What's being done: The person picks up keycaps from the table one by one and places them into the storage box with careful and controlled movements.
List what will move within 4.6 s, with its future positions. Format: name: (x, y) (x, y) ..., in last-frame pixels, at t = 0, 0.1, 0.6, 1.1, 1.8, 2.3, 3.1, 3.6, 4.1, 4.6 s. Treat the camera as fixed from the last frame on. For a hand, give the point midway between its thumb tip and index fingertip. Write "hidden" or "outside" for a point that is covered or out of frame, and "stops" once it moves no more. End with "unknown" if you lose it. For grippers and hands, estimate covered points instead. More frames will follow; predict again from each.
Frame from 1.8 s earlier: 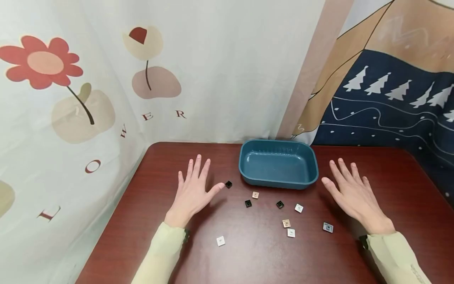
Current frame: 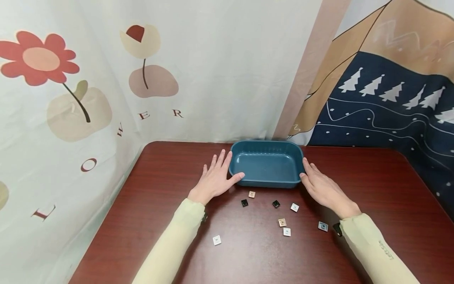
gray keycap: (323, 226) (323, 226) (323, 226) (323, 226) (323, 226) (322, 223) (311, 193) (300, 179) (292, 167) (285, 162)
right hand: (296, 168) (297, 168) (305, 181) (307, 212) (311, 230) (311, 226) (302, 195) (292, 180) (283, 168) (276, 163)

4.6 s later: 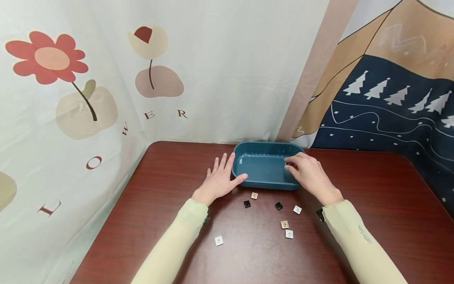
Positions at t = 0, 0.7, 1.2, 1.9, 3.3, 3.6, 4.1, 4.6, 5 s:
white keycap: (297, 210) (297, 210) (297, 210) (297, 210) (297, 210) (297, 211) (297, 211) (299, 205) (298, 196)
right hand: (280, 165) (274, 167) (273, 169) (282, 170) (288, 212) (290, 211) (290, 214) (290, 208) (289, 198)

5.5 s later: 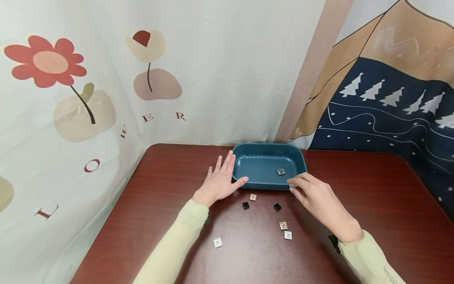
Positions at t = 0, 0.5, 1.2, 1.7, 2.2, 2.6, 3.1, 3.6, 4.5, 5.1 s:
white keycap: (292, 185) (286, 177) (279, 174) (277, 172) (274, 174) stops
right hand: (284, 187) (276, 178) (271, 173) (269, 172) (267, 174) (266, 171) (270, 168) (269, 182) (260, 211) (261, 211)

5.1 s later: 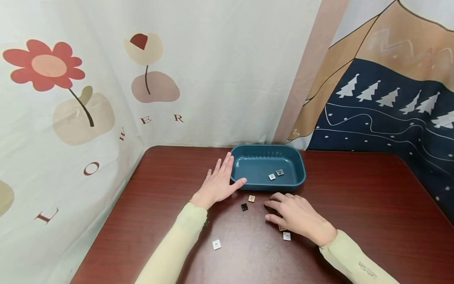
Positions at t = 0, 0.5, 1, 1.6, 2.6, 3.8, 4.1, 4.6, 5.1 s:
black keycap: hidden hidden (274, 209) (276, 203) (287, 178) (284, 169) (282, 172) (281, 175) (279, 179)
right hand: (260, 212) (267, 213) (268, 213) (267, 206) (277, 179) (276, 172) (274, 173) (272, 171) (271, 180)

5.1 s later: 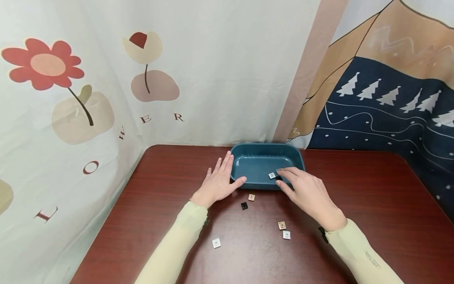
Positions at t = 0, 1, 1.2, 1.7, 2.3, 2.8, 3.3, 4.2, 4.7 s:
beige keycap: (282, 226) (282, 226) (282, 226) (280, 225) (279, 224) (280, 220) (284, 211) (292, 182) (292, 172)
right hand: (271, 179) (267, 220) (267, 224) (269, 228) (271, 227) (273, 224) (276, 214) (283, 184) (283, 174)

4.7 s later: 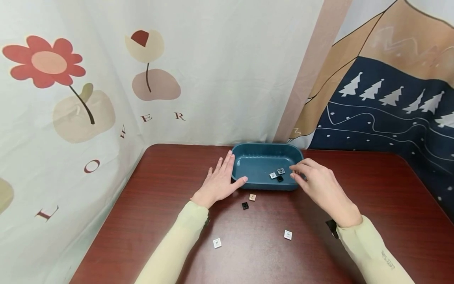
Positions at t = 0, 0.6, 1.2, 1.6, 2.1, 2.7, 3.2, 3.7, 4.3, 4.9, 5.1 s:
beige keycap: (294, 172) (289, 166) (287, 167) (285, 169) (286, 176) hidden hidden (288, 179) stops
right hand: (285, 174) (282, 168) (279, 168) (277, 169) (276, 171) (275, 173) (277, 185) (271, 207) (270, 232) (276, 239) (279, 240)

